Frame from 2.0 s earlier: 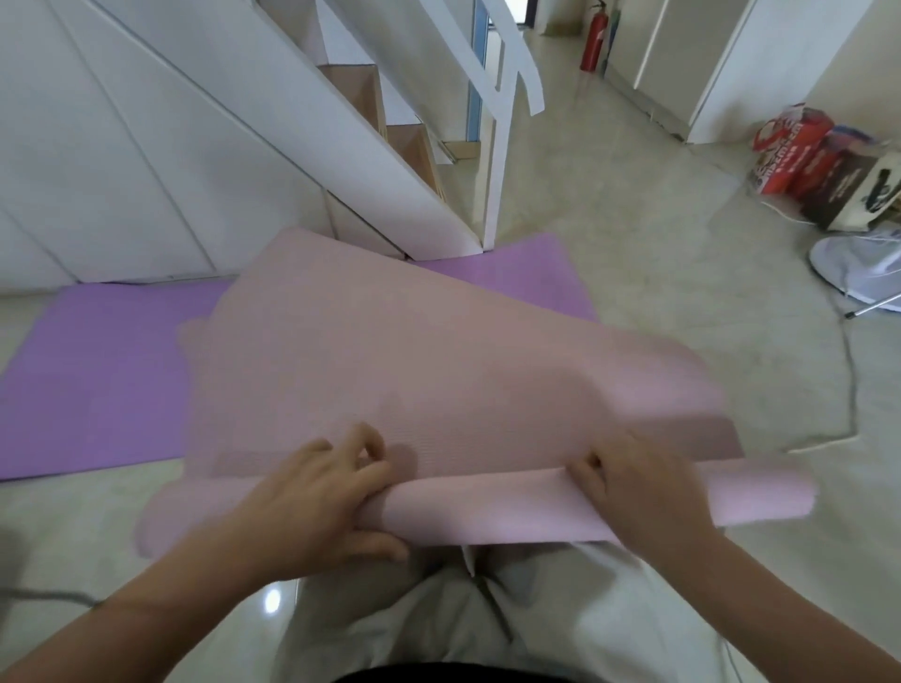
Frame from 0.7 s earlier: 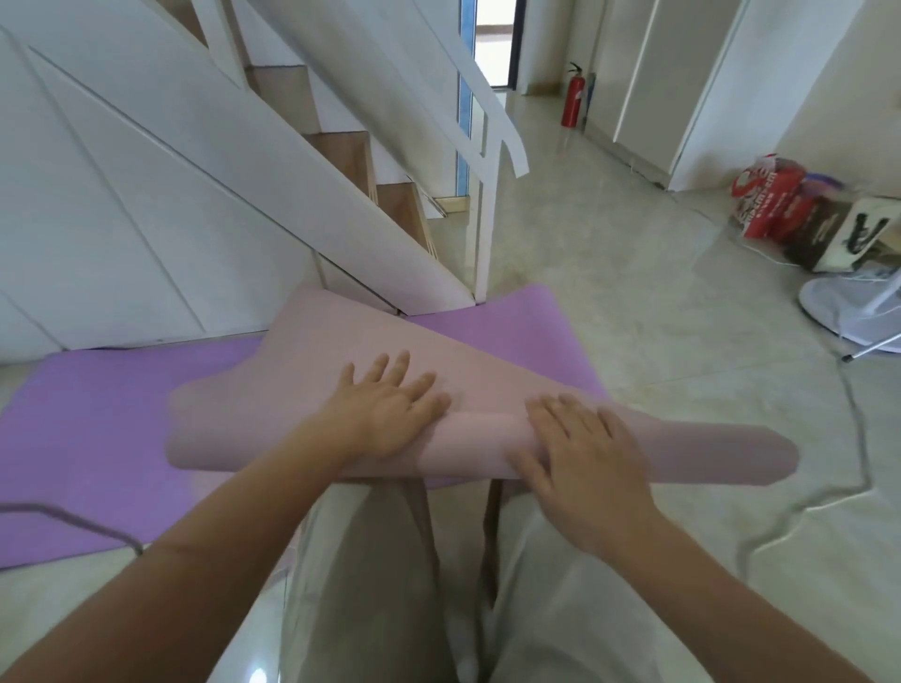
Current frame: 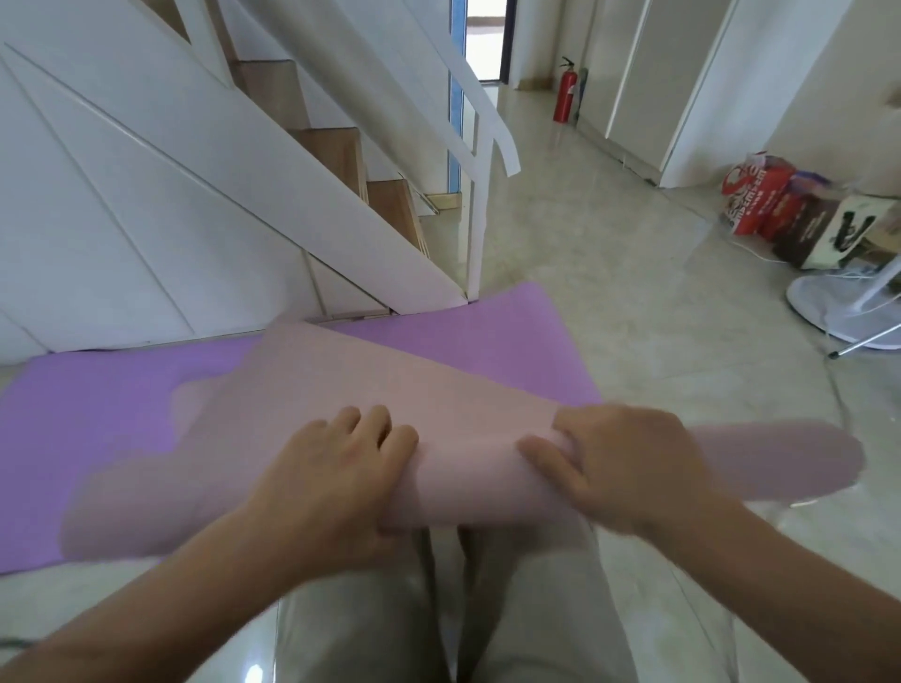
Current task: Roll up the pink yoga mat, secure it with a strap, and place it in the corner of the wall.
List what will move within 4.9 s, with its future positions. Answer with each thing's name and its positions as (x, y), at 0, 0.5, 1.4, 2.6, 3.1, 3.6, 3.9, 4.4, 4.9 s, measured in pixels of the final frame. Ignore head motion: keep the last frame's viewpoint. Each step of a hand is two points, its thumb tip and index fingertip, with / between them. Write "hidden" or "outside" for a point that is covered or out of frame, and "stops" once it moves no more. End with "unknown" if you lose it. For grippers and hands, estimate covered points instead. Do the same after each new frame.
pink yoga mat: (465, 458) (460, 554) (461, 436) (470, 616) (463, 654) (467, 561) (448, 510) (410, 518) (449, 507)
left hand: (391, 538)/(386, 469) (384, 681)/(393, 578) (445, 387)/(426, 368) outside/(413, 619) outside/(407, 630) (442, 536)/(409, 454) (426, 424)/(404, 391) (355, 631)/(358, 491) (336, 605)/(341, 490)
right hand: (528, 445)/(572, 445) (532, 562)/(570, 563) (509, 428)/(530, 424) outside/(574, 614) outside/(562, 611) (530, 491)/(546, 442) (513, 491)/(521, 474) (509, 438)/(546, 478) (556, 476)/(586, 486)

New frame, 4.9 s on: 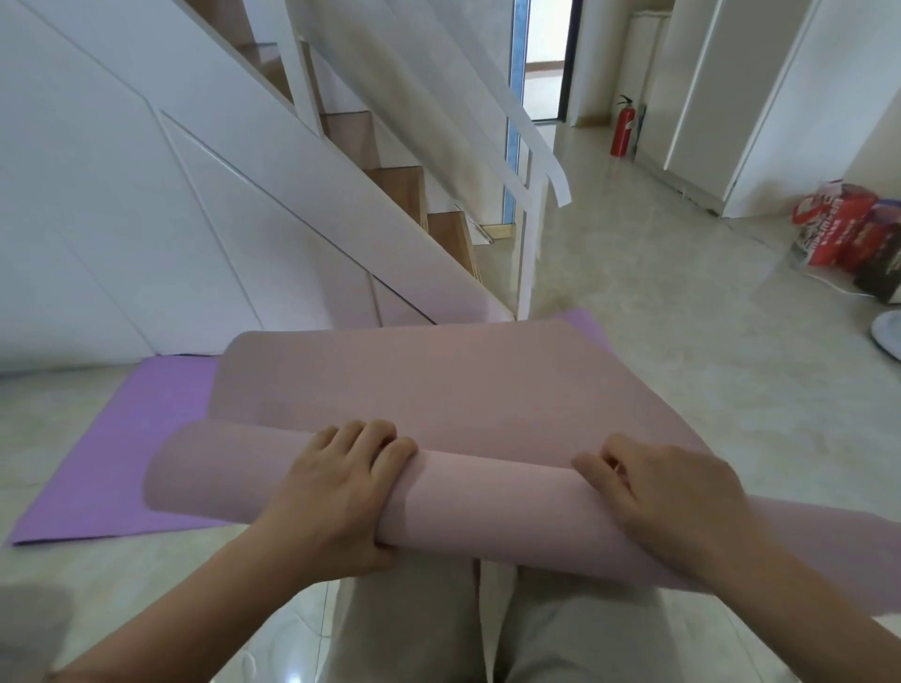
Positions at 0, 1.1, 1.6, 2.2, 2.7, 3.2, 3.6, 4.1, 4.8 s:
pink yoga mat: (486, 479) (486, 398) (495, 437) (499, 434) (500, 410) (478, 418) (477, 429) (471, 433) (480, 429)
left hand: (386, 551)/(395, 460) (486, 351)/(471, 354) (451, 483)/(479, 416) (450, 490)/(480, 396) (445, 439)/(472, 371) (417, 442)/(452, 404) (406, 485)/(448, 392) (423, 486)/(460, 383) (438, 500)/(480, 383)
right hand: (580, 455)/(612, 474) (505, 385)/(531, 380) (526, 389)/(553, 410) (540, 431)/(541, 402) (575, 447)/(546, 393) (549, 472)/(512, 378) (566, 457)/(525, 418) (560, 460)/(523, 413) (555, 455)/(511, 404)

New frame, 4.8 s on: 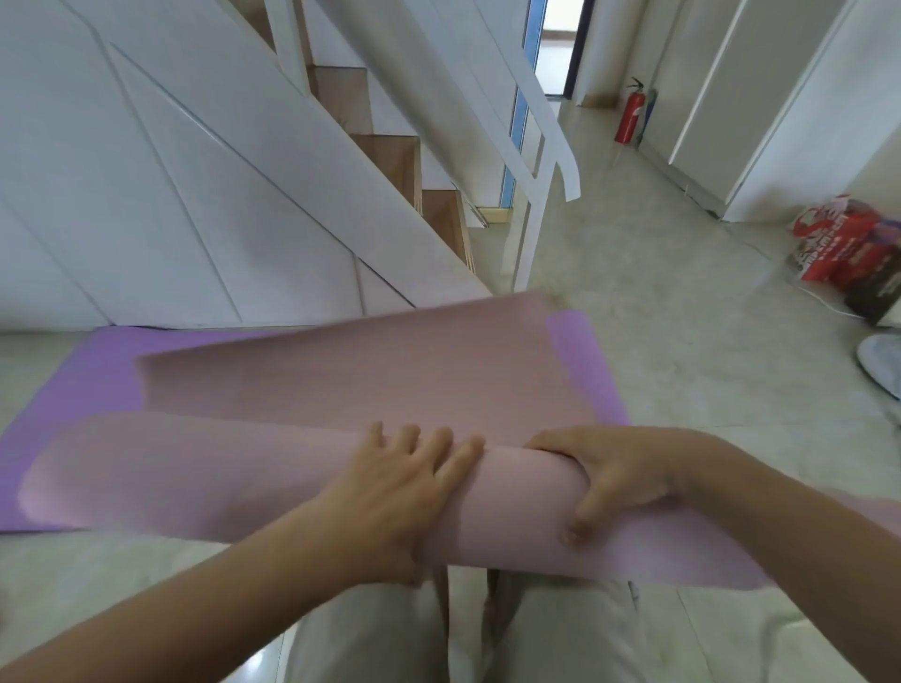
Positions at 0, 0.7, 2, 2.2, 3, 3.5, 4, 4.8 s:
pink yoga mat: (479, 493) (489, 479) (445, 419) (427, 395) (396, 195) (385, 200) (378, 183) (391, 306)
left hand: (424, 577)/(483, 436) (419, 546)/(479, 417) (420, 434)/(397, 444) (417, 414)/(395, 458) (409, 310)/(364, 267) (404, 310)/(360, 268) (396, 262)/(343, 200) (394, 355)/(363, 302)
right hand: (568, 539)/(515, 459) (578, 517)/(516, 428) (506, 476)/(468, 384) (496, 446)/(470, 361) (429, 225)/(405, 206) (403, 139)/(389, 161) (436, 106)/(388, 122) (440, 238)/(402, 251)

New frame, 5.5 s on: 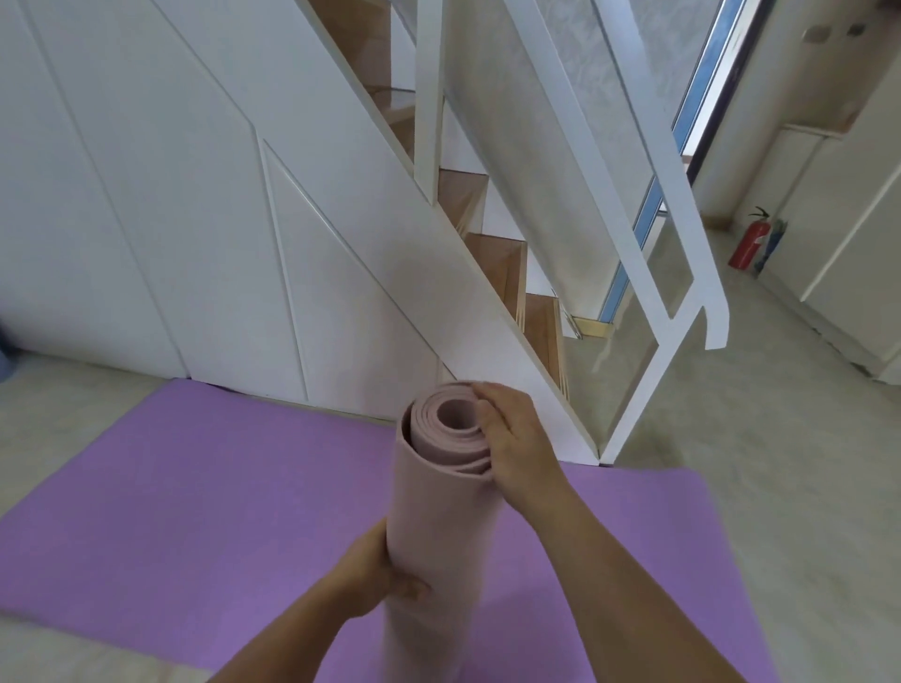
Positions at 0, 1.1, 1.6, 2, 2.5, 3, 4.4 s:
pink yoga mat: (441, 535) (440, 547) (434, 554) (428, 546) (425, 555) stops
left hand: (426, 607)/(420, 531) (381, 507)/(369, 483) (422, 405)/(452, 432) (444, 398)/(429, 398) (418, 409)/(432, 419) (389, 413)/(406, 425) (428, 385)/(418, 422)
right hand: (481, 398)/(469, 385) (481, 461)/(506, 466) (439, 453)/(446, 467) (459, 382)/(467, 369) (443, 404)/(459, 378) (347, 456)/(396, 374) (438, 428)/(447, 379)

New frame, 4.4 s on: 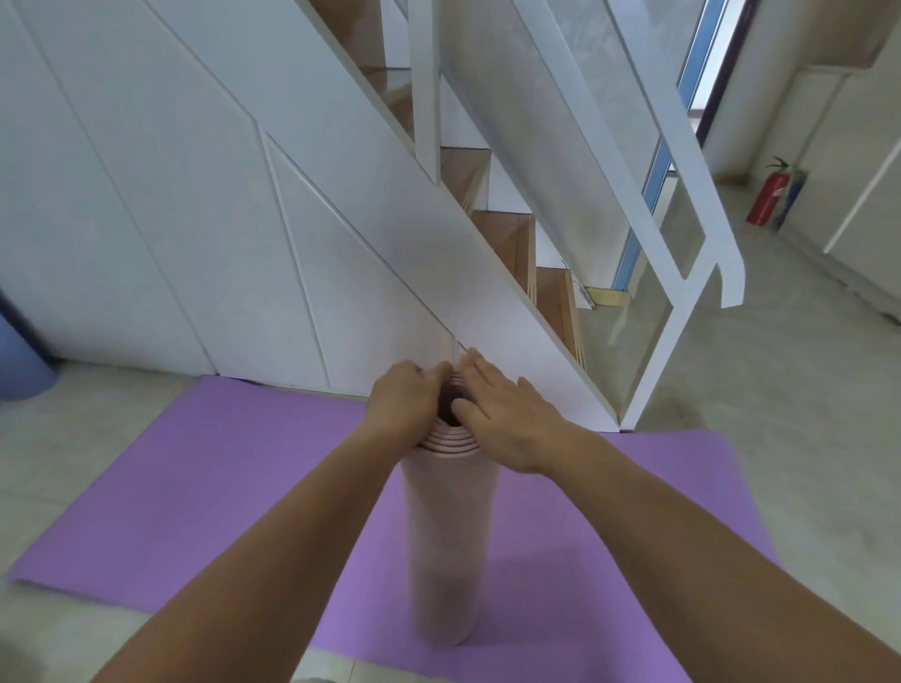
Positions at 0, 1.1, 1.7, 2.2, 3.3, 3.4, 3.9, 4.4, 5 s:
pink yoga mat: (449, 514) outside outside outside outside outside (887, 636) (663, 552) (584, 551)
black elastic strap: hidden hidden hidden outside outside outside outside (787, 475) (612, 443)
left hand: (444, 357)/(437, 393) outside outside outside outside outside outside (681, 413)/(652, 409) (613, 385)/(572, 398)
right hand: (456, 396)/(461, 350) outside outside outside outside outside outside (780, 431)/(771, 404) (590, 478)/(569, 474)

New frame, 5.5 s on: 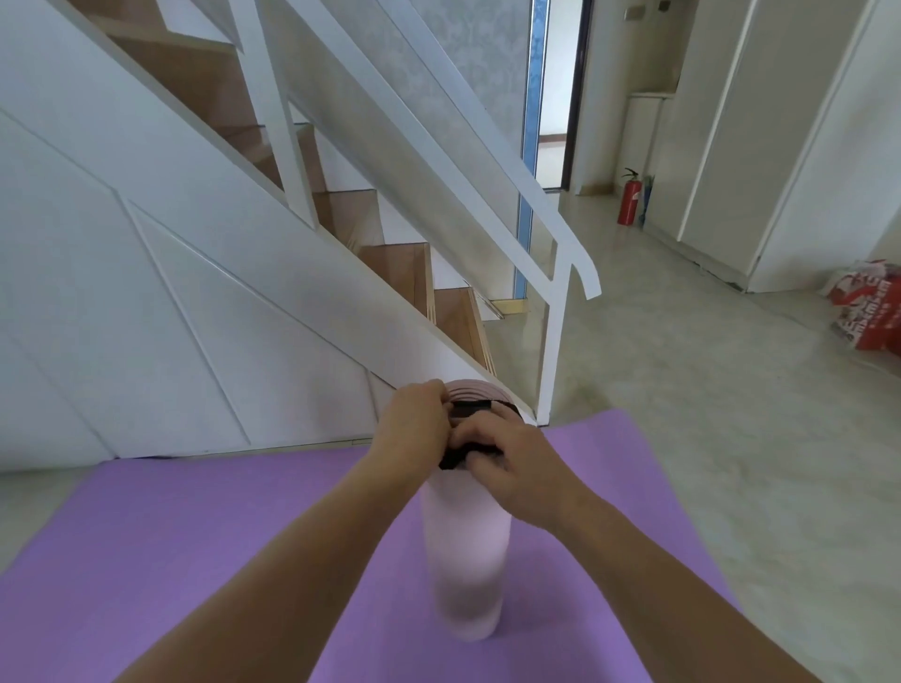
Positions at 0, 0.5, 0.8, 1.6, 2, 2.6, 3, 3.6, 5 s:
pink yoga mat: (467, 524) (461, 524) (470, 518) (470, 540) (470, 554) (453, 518) (449, 509) (454, 501) (454, 501)
black elastic strap: (474, 434) (470, 442) (493, 446) (474, 473) (489, 533) (474, 485) (463, 513) (457, 502) (461, 553)
left hand: (441, 400)/(443, 406) (424, 393)/(428, 397) (431, 407)/(437, 410) (430, 455)/(428, 434) (456, 522)/(465, 421) (439, 496)/(440, 421) (432, 496)/(431, 414) (403, 455)/(411, 454) (419, 530)/(431, 522)
right hand: (471, 453)/(447, 450) (474, 490)/(486, 496) (541, 435)/(531, 453) (461, 394)/(476, 398) (458, 390)/(462, 407) (503, 442)/(506, 446) (499, 517)/(503, 510) (502, 471)/(503, 480) (498, 540)/(488, 543)

